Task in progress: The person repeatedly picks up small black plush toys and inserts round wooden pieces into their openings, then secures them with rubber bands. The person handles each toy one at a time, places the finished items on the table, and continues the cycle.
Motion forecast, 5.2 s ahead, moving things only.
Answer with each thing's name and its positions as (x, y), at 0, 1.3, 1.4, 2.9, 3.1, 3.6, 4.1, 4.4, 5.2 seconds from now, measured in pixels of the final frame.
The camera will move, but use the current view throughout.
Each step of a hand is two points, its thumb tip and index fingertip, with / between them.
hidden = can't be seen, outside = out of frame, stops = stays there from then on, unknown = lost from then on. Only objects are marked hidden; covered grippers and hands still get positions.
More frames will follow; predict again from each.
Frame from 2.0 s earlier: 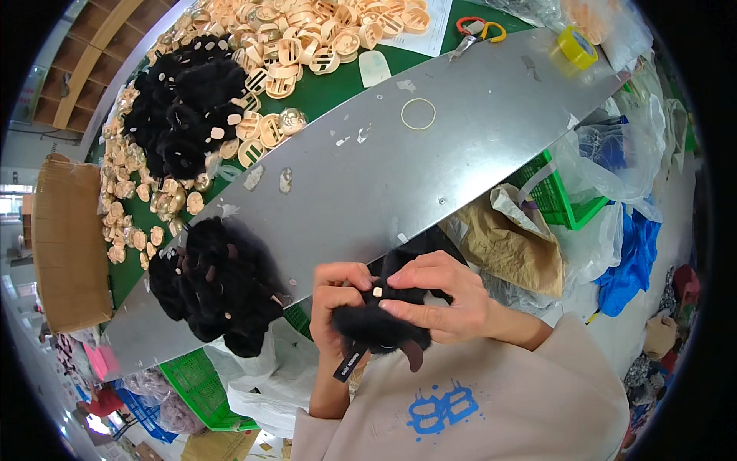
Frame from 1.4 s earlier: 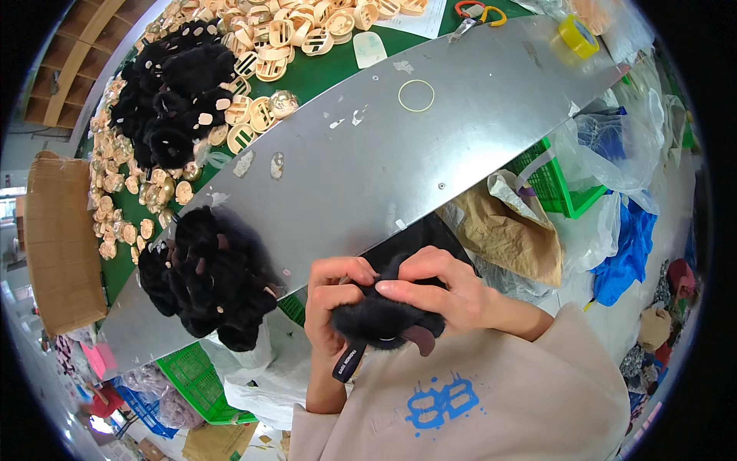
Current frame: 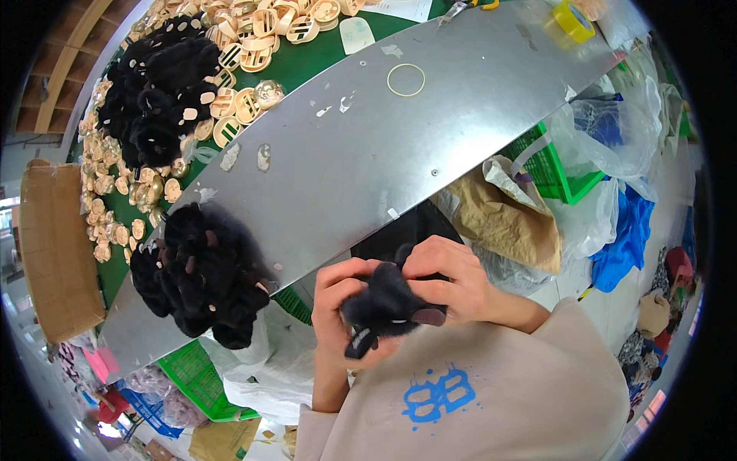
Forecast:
black plush toy with brown horns: (386, 304) (385, 326) (387, 327) (335, 200) (318, 165) (300, 149) (278, 180) (244, 172) (270, 183)
doll face piece with gold hair: hidden hidden hidden (345, 200) (321, 159) (300, 167) (279, 176) (267, 181) (326, 183)
left hand: (413, 330)/(360, 283) (393, 316)/(350, 309) (394, 314)/(354, 309) (313, 202)/(308, 188) (290, 166)/(290, 154) (276, 179)/(285, 144) (247, 217)/(253, 195) (237, 195)/(232, 181) (247, 188)/(243, 176)
right hand: (415, 292)/(403, 282) (402, 300)/(386, 291) (400, 301)/(384, 291) (341, 182)/(328, 170) (316, 139)/(299, 138) (329, 141)/(319, 141) (392, 192)/(380, 181) (379, 163)/(369, 149) (336, 198)/(325, 161)

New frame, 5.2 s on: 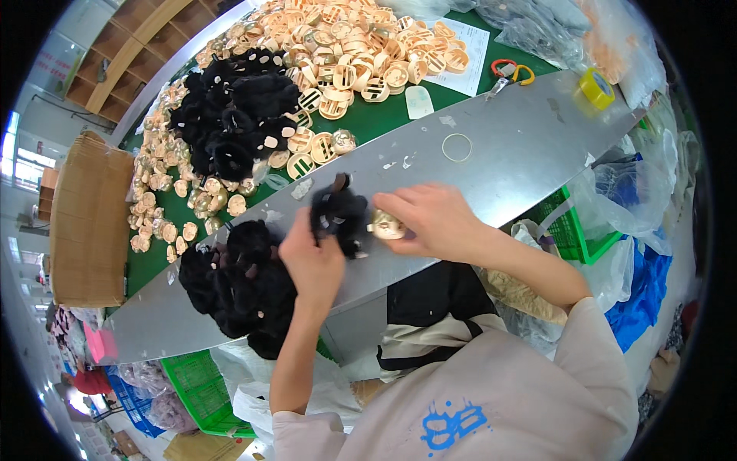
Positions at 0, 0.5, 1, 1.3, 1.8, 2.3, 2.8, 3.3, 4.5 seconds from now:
black plush toy with brown horns: (340, 217) (399, 303) (392, 335) (393, 337) (435, 373) (445, 365) (448, 365) (452, 345) (395, 296)
doll face piece with gold hair: (387, 224) (444, 202) (444, 202) (444, 202) (444, 202) (444, 202) (444, 202) (444, 202) (454, 288)
left hand: (320, 217)/(317, 206) (369, 323)/(378, 307) (389, 341)/(386, 332) (394, 346)/(393, 337) (400, 411)/(421, 395) (420, 394)/(425, 396) (431, 421)/(450, 404) (437, 385)/(434, 374) (361, 281)/(371, 276)
right hand: (392, 238)/(388, 206) (422, 291)/(409, 257) (413, 320)/(415, 315) (413, 343)/(408, 332) (458, 404)/(464, 380) (474, 392)/(495, 369) (478, 401)/(504, 383) (475, 366)/(490, 353) (447, 277)/(435, 271)

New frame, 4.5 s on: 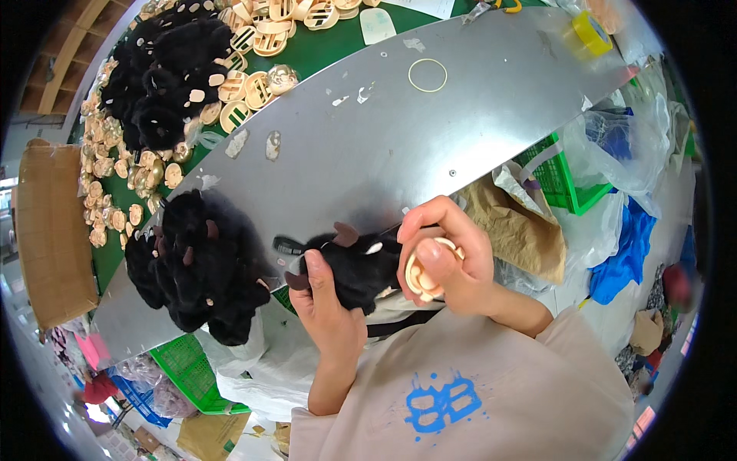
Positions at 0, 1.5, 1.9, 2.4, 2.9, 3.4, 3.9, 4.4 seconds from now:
black plush toy with brown horns: (357, 271) (368, 283) (362, 276) (359, 282) (351, 265) (360, 261) (370, 293) (364, 275)
doll face piece with gold hair: (433, 269) (416, 242) (434, 232) (412, 264) (392, 258) (386, 273) (402, 273) (401, 258)
left hand: (311, 256)/(325, 246) (344, 294)/(345, 257) (373, 286)/(350, 256) (357, 280)/(340, 261) (364, 266)/(357, 258) (355, 277)/(357, 267) (352, 287)/(365, 276) (380, 293)/(364, 259)
right hand: (422, 251)/(405, 241) (385, 250)/(387, 245) (409, 243)/(410, 208) (389, 276)/(383, 252) (377, 261)/(379, 228) (373, 287)/(377, 245) (387, 282)/(384, 258) (381, 272)/(384, 241)

